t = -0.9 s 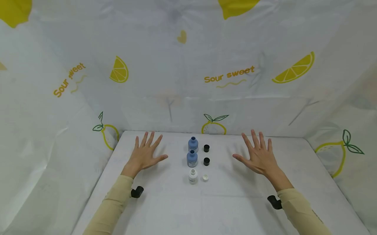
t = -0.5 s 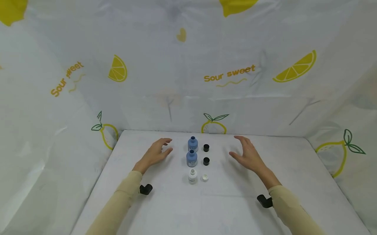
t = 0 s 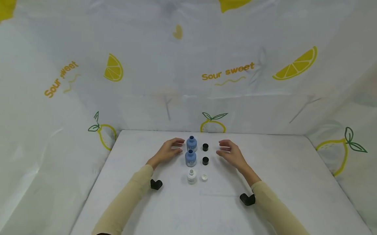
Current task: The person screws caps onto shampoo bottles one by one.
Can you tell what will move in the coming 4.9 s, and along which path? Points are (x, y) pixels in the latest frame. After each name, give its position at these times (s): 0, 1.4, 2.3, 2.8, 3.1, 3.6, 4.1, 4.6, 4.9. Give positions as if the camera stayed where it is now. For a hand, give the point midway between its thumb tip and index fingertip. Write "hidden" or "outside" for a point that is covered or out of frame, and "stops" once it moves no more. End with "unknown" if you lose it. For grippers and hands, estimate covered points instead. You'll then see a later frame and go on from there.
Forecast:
blue shampoo bottle: (191, 144) (191, 144) (185, 141) (184, 141) (184, 140) (186, 139) stops
black bottle cap: (205, 147) (205, 147) (205, 147) (206, 147) (207, 144) (203, 134) (199, 136) (199, 134) (197, 134)
left hand: (187, 146) (195, 145) (187, 145) (188, 145) (187, 144) (188, 142) stops
right hand: (223, 147) (217, 150) (210, 148) (211, 148) (211, 145) (208, 136) (203, 137) (201, 136) (200, 134)

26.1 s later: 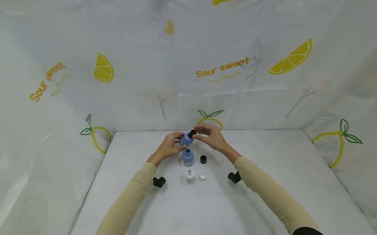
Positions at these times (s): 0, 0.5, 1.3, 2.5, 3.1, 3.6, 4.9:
left hand: (190, 141) (190, 142) (191, 144) (185, 155) (190, 160) stops
right hand: (199, 133) (205, 134) (210, 138) (206, 146) (211, 150) (213, 153) (209, 160)

